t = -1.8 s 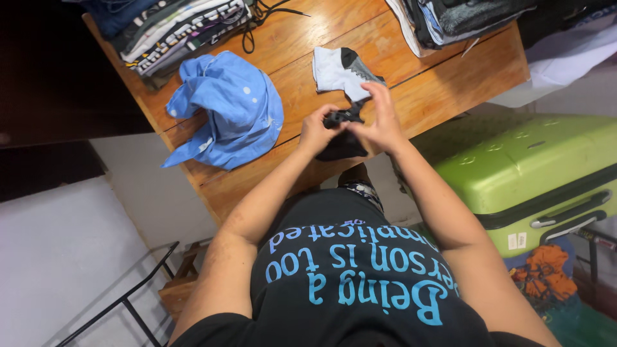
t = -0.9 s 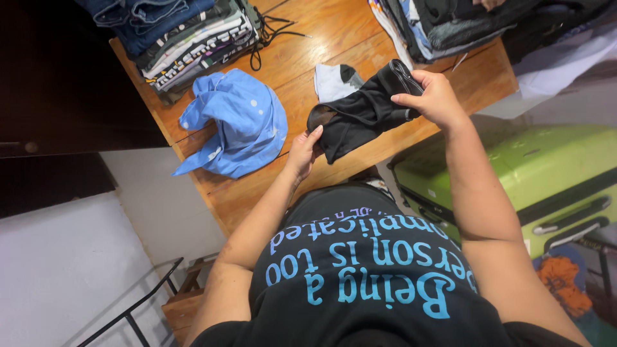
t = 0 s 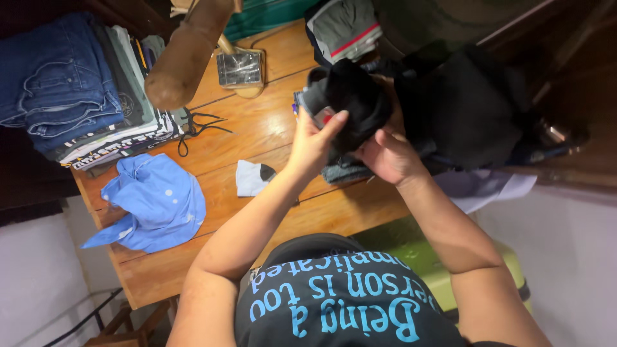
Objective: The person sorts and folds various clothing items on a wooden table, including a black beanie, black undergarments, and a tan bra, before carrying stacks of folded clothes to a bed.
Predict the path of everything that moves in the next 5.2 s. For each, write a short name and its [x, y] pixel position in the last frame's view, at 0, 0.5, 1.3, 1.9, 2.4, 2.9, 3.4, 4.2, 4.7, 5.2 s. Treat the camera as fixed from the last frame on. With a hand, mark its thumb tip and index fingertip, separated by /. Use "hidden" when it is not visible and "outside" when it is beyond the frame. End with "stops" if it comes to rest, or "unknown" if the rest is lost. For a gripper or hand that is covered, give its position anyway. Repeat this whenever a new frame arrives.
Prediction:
black underwear with red label: [349, 104] [358, 20] [345, 29] [337, 44] hidden hidden hidden hidden hidden hidden
white and gray socks: [254, 178] [254, 178] [254, 178] [255, 186] [284, 190] hidden hidden hidden [463, 263] [476, 204]
light blue patterned cloth: [154, 203] [154, 203] [154, 203] [147, 203] [191, 213] [279, 270] [250, 253] [308, 246] [437, 249] [511, 211]
left hand: [348, 117]/[335, 91] [347, 36]/outside [307, 83]/[298, 58] [189, 219]/[171, 203] [200, 220]/[186, 197] [259, 324]/[274, 307] [222, 278]/[232, 229] [278, 213]/[283, 206] [301, 193]/[313, 180] [340, 199]/[351, 187]
right hand: [382, 134]/[359, 107] outside [361, 16]/outside [282, 208]/[266, 199] [287, 217]/[279, 203] [286, 289]/[282, 282] [232, 284]/[245, 268] [328, 268]/[333, 250] [446, 264]/[463, 259] [464, 217]/[487, 220]

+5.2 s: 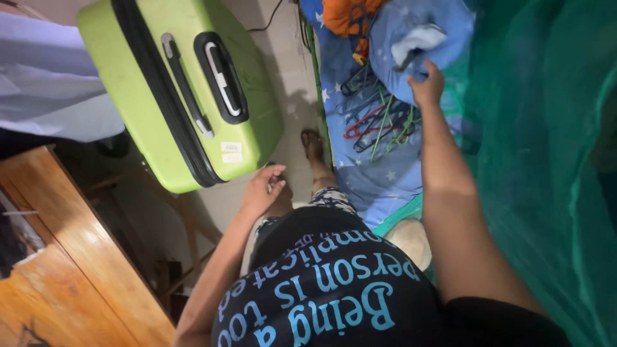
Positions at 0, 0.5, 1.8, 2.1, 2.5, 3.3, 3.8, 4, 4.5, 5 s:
bunch of colorful hangers: [381, 116] [381, 116] [412, 49] [403, 50] [392, 60] [402, 52] [434, 74] stops
left hand: [282, 184]/[281, 168] [317, 149]/[322, 138] [326, 142]/[329, 135] [326, 145]/[329, 138] [319, 147]/[322, 139] [320, 142]/[321, 134] [332, 174]/[335, 161] [408, 210]/[409, 198] [452, 229]/[447, 218] [381, 228]/[370, 219]
right hand: [405, 77]/[424, 58] [381, 129]/[395, 130] [403, 82]/[409, 75] [365, 103]/[369, 85] [428, 90]/[431, 84] [385, 59]/[385, 52] [387, 145]/[391, 130] [470, 204]/[473, 191] [550, 191]/[553, 178] [438, 177]/[432, 163]

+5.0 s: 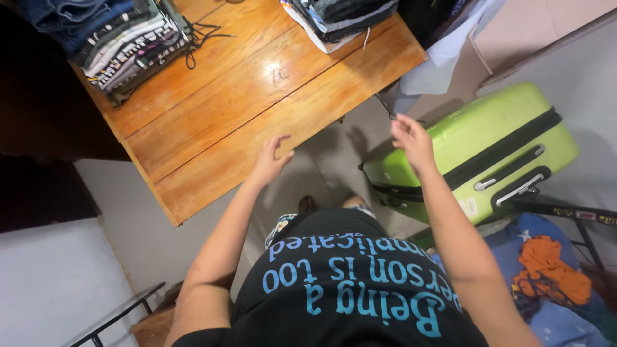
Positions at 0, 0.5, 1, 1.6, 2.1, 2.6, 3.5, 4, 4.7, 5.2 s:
dark clothes stack topped with tan bra: [339, 17] [339, 17] [339, 17] [348, 5] [321, 82] [315, 71] [317, 90] [318, 93] [360, 96] [300, 33]
left hand: [293, 155]/[289, 135] [295, 127]/[288, 111] [281, 122]/[275, 110] [231, 120]/[230, 106] [273, 93]/[264, 67] [290, 100]/[255, 65] [284, 106]/[280, 112] [281, 111]/[283, 120] [311, 70]/[319, 75] outside
right hand: [395, 129]/[398, 116] [345, 68]/[342, 67] [338, 41]/[334, 43] [338, 47]/[333, 47] [327, 146]/[323, 144] [375, 71]/[385, 60] [342, 64]/[338, 65] [339, 63]/[336, 66] [409, 90]/[404, 94] [365, 41]/[361, 53]

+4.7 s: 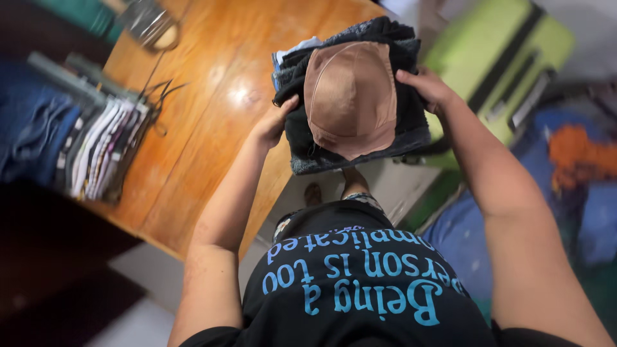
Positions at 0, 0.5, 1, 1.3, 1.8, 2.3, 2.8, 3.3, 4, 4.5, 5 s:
dark clothes stack topped with tan bra: [350, 98] [273, 77] [294, 45] [329, 52] [357, 15] [368, 32] stops
left hand: [294, 97]/[301, 93] [180, 36]/[211, 43] [216, 5]/[236, 19] [279, 19]/[283, 30] [324, 5]/[312, 6] outside outside [267, 166]/[245, 131] [184, 174]/[154, 152] [149, 14]/outside outside
right hand: [397, 72]/[390, 74] [345, 59]/[339, 65] [352, 21]/[352, 25] [375, 38]/[378, 35] outside outside outside [315, 152]/[319, 113] [232, 132]/[223, 88] outside outside

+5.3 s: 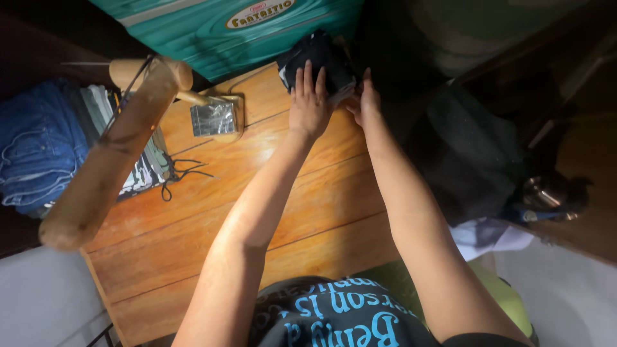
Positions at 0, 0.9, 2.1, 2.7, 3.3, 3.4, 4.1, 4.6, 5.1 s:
black underwear with red label: [318, 58] [264, 146] outside outside [349, 321] [351, 310] [358, 280] stops
stack of black and gray underwear: [318, 69] [294, 134] outside outside [351, 312] [353, 300] [359, 276] stops
left hand: [334, 102]/[321, 67] [296, 174]/[278, 144] outside outside outside [336, 335]/[362, 343] [345, 281]/[367, 290] [336, 285]/[358, 293] [289, 286]/[309, 278]
right hand: [367, 72]/[357, 82] [306, 153]/[309, 121] outside outside [352, 330]/[352, 320] [359, 316]/[359, 305] [360, 287]/[368, 292] [357, 301]/[355, 308] [339, 314]/[347, 311]

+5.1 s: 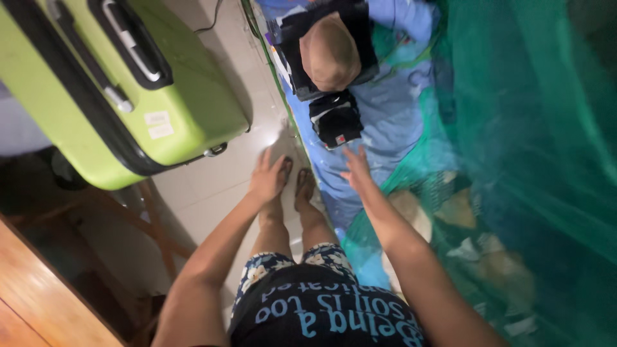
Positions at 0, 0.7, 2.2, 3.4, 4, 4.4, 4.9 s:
clothes stack topped with blue jeans: outside outside [12, 291] outside outside outside outside
left hand: [282, 179]/[283, 156] [358, 237]/[344, 219] [84, 230]/[60, 239] [249, 230]/[215, 219] [274, 248]/[237, 230] [239, 254]/[220, 237] [263, 248]/[260, 232]
right hand: [346, 152]/[357, 146] [428, 197]/[426, 175] [125, 179]/[143, 180] [283, 163]/[275, 179] [307, 200]/[296, 193] [298, 219]/[285, 194] [317, 220]/[315, 195]

